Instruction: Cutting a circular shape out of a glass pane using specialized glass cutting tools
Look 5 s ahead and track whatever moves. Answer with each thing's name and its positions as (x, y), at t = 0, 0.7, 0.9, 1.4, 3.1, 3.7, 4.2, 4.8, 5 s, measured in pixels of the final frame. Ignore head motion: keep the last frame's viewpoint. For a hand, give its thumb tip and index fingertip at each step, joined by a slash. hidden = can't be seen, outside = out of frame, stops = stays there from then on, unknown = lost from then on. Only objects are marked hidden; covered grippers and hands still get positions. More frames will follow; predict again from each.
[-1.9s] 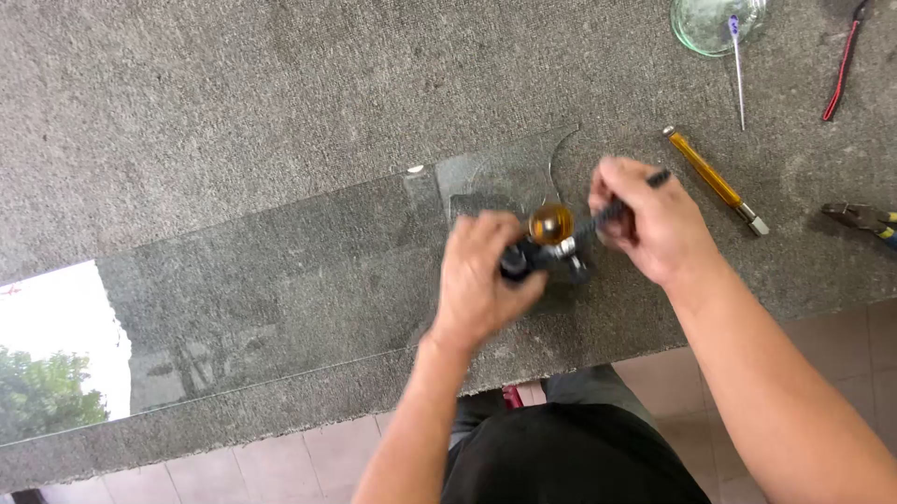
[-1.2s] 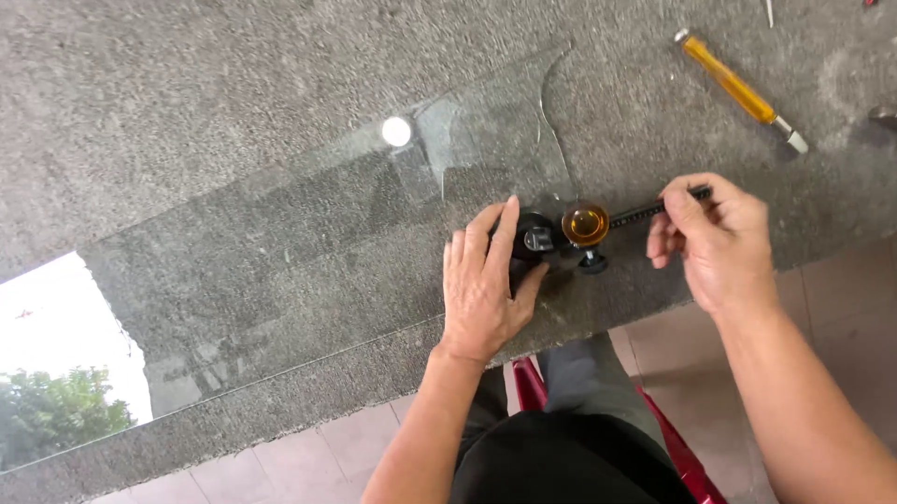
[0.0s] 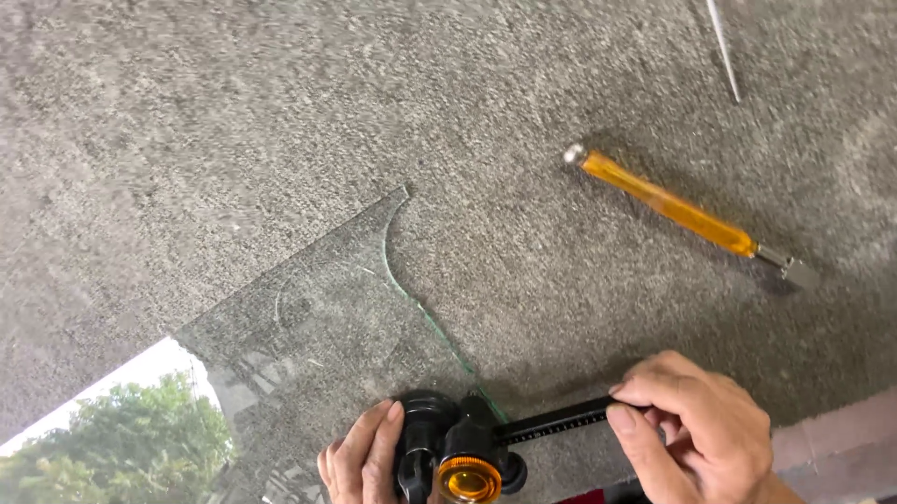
black suction-cup circle cutter with amber knob: (474, 448) (498, 409) (500, 404) (484, 415) (473, 380) (466, 392) (439, 399) (474, 388) (519, 379)
left hand: (429, 449)/(392, 407) (458, 491)/(384, 420) (452, 494)/(385, 420) (441, 463)/(396, 423) outside (144, 453)/(50, 476) stops
right hand: (616, 404)/(622, 394) (628, 356)/(629, 354) (625, 357)/(623, 360) (592, 447)/(631, 422) (644, 335)/(661, 366) (485, 250)/(493, 285) (376, 254)/(400, 276) (487, 274)/(515, 244) (616, 348)/(625, 335)

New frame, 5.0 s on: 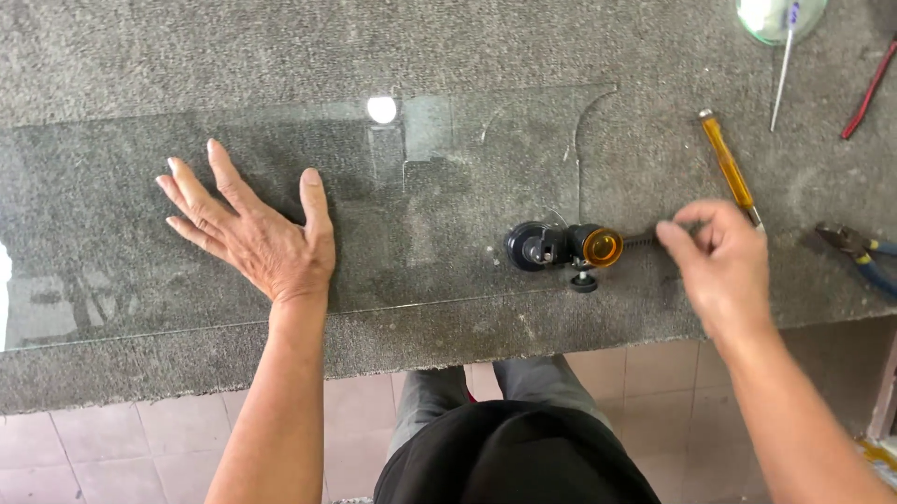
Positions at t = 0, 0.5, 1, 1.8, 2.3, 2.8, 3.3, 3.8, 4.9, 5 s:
black suction-cup circle cutter with amber knob: (584, 245) (539, 284) (497, 255) (521, 222) (567, 205) (569, 211) (536, 249) (570, 214) outside outside
amber-handled pen glass cutter: (730, 169) (730, 169) (730, 169) (730, 169) (730, 169) (730, 169) (730, 169) (730, 169) (565, 283) (562, 282)
left hand: (309, 170)/(211, 146) (306, 170)/(210, 142) (311, 170)/(200, 143) (308, 172)/(197, 146) (310, 171)/(199, 141) (358, 202)/(272, 162) (541, 276)/(523, 245) (545, 270)/(539, 240) (313, 61)/(241, 19) (302, 135)/(225, 96)
right hand: (664, 229)/(669, 226) (532, 356)/(564, 387) (403, 314)/(419, 355) (489, 211)/(518, 119) (568, 185)/(636, 126) (601, 185)/(658, 127) (511, 258)/(534, 227) (676, 232)/(709, 215) (577, 312)/(588, 304) (573, 311)/(585, 307)

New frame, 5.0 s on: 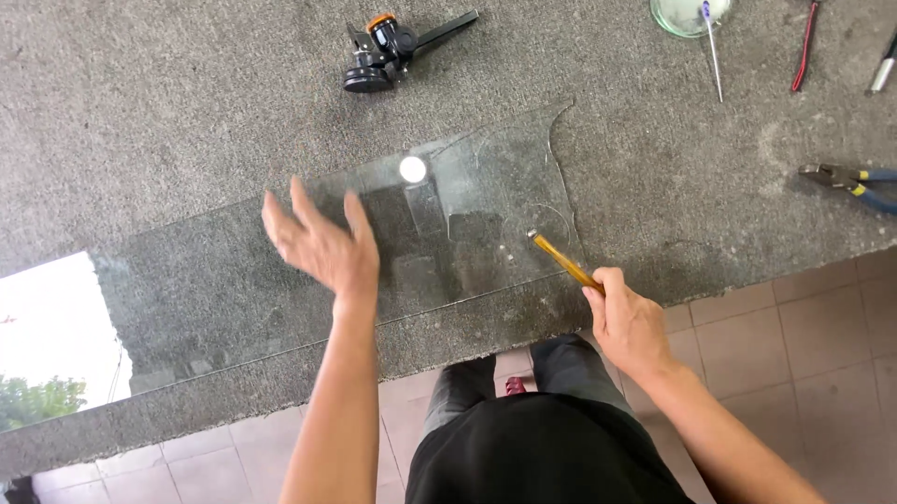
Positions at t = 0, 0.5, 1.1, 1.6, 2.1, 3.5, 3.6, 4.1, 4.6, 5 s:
amber-handled pen glass cutter: (573, 269) (593, 268) (600, 237) (569, 290) (545, 303) (537, 305) (540, 311) (586, 295) (507, 148) (508, 148)
left hand: (346, 192)/(293, 177) (364, 222)/(311, 205) stops
right hand: (588, 291)/(598, 286) (599, 290)/(608, 282) (552, 235)/(548, 234) (537, 286)/(536, 277) (519, 283)/(529, 288) (516, 282)/(526, 296) (519, 289)/(529, 303) (543, 268)/(552, 284) (477, 135)/(486, 144) (481, 134)/(488, 143)

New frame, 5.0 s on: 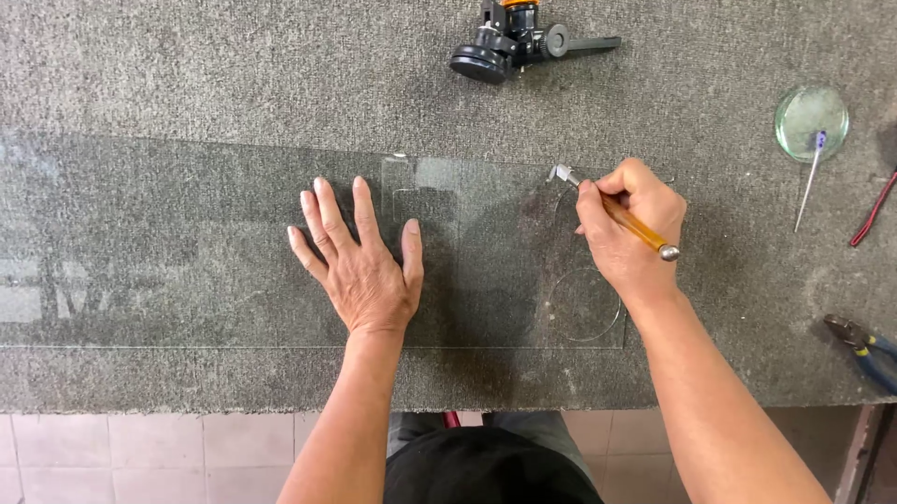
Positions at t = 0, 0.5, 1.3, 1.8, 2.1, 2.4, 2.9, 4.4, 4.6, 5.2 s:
amber-handled pen glass cutter: (621, 214) (611, 226) (606, 266) (605, 296) (604, 322) (601, 346) (651, 378) (716, 344) (605, 395) (594, 381)
long glass pane: hidden hidden hidden hidden hidden hidden hidden (273, 300) (323, 340) (300, 390)
left hand: (413, 224)/(358, 181) (412, 223)/(356, 180) (412, 224)/(356, 181) (412, 224)/(357, 181) (410, 223)/(356, 181) (412, 222)/(356, 181) (406, 235)/(352, 197) (448, 285)/(446, 300) (446, 296)/(473, 319) (461, 326)/(487, 353)
right hand: (592, 184)/(597, 198) (591, 193)/(596, 209) (583, 235)/(591, 251) (582, 261)/(591, 278) (582, 286)/(588, 304) (577, 308)/(584, 325) (619, 339)/(622, 349) (677, 334)/(662, 351) (567, 377)/(565, 389) (562, 352)/(560, 386)

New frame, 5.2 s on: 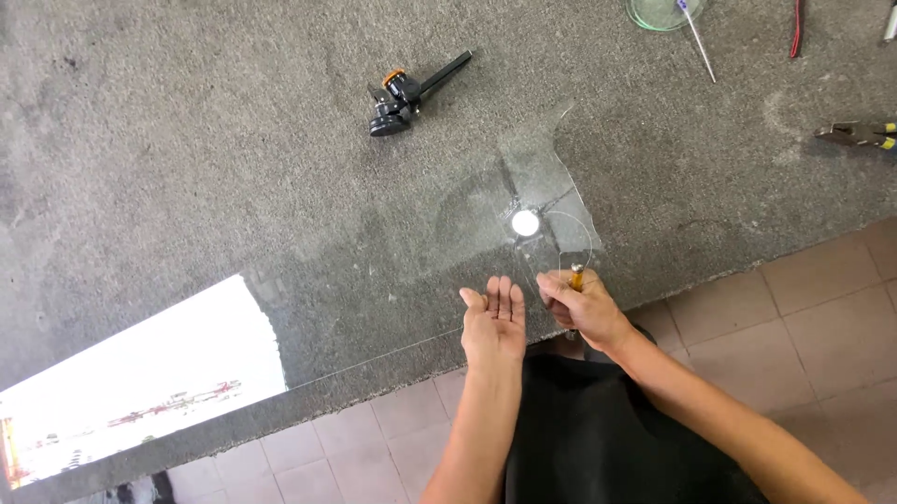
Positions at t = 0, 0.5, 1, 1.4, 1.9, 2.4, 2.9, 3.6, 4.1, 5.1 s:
amber-handled pen glass cutter: (576, 290) (575, 293) (576, 297) (696, 289) (598, 226) (639, 210) (723, 217) (594, 136) (852, 116) (710, 269)
long glass pane: (297, 319) (293, 323) (294, 325) (294, 333) (299, 340) (257, 356) (356, 300) stops
glass offcut with scored circle: hidden hidden hidden hidden hidden (594, 243) (666, 239) (701, 260) (667, 216) (649, 216)
left hand: (461, 291)/(485, 302) (460, 294)/(484, 300) (462, 297)/(485, 305) (463, 314)/(492, 307) (469, 334)/(500, 324) (465, 308)/(488, 310) (548, 318)/(547, 336) (611, 281)/(615, 282) (595, 267)/(580, 271) (605, 265)/(566, 270)
right hand: (539, 278)/(549, 304) (539, 282)/(551, 310) (540, 286)/(553, 314) (668, 283)/(613, 288) (561, 252)/(534, 250) (595, 217)/(584, 214) (670, 216)/(670, 223) (576, 150)/(587, 141) (822, 106)/(802, 138) (675, 262)/(680, 261)

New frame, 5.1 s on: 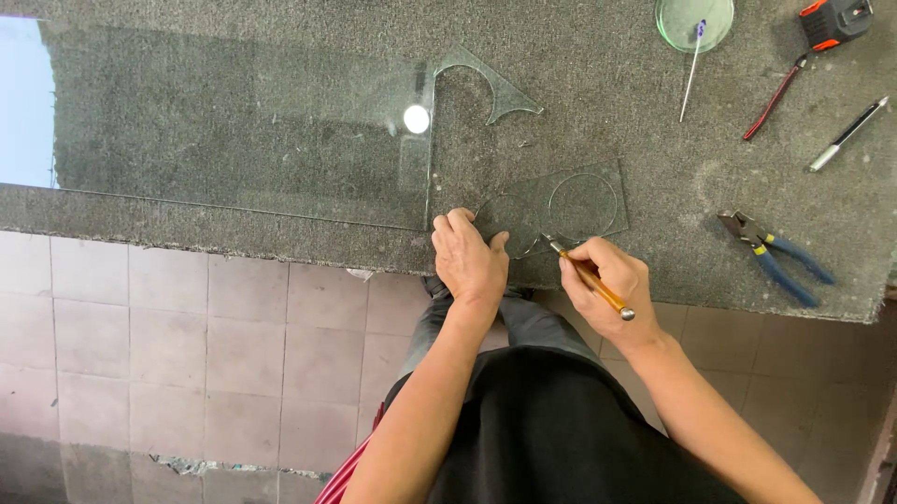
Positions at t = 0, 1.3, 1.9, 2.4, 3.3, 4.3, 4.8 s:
amber-handled pen glass cutter: (590, 277) (619, 306) (619, 264) (623, 300) (714, 345) (620, 403) (666, 384)
glass offcut with scored circle: (568, 210) (604, 194) stops
hook-shaped glass shard: (499, 88) (499, 88) (499, 88) (499, 88) (511, 106) outside (547, 306)
small glass disc: hidden hidden (542, 218) (510, 220) (605, 112) stops
left hand: (507, 236)/(470, 222) (522, 220)/(520, 223) (528, 216)/(527, 220) (502, 219)/(499, 219) (475, 67)/(493, 60) (480, 6)/outside (519, 304)/(520, 301)
right hand: (566, 258)/(571, 258) (624, 305)/(615, 312) (619, 267)/(610, 272) (632, 311)/(621, 310) (719, 359)/(708, 361) (615, 421)/(621, 412) (652, 381)/(643, 401)

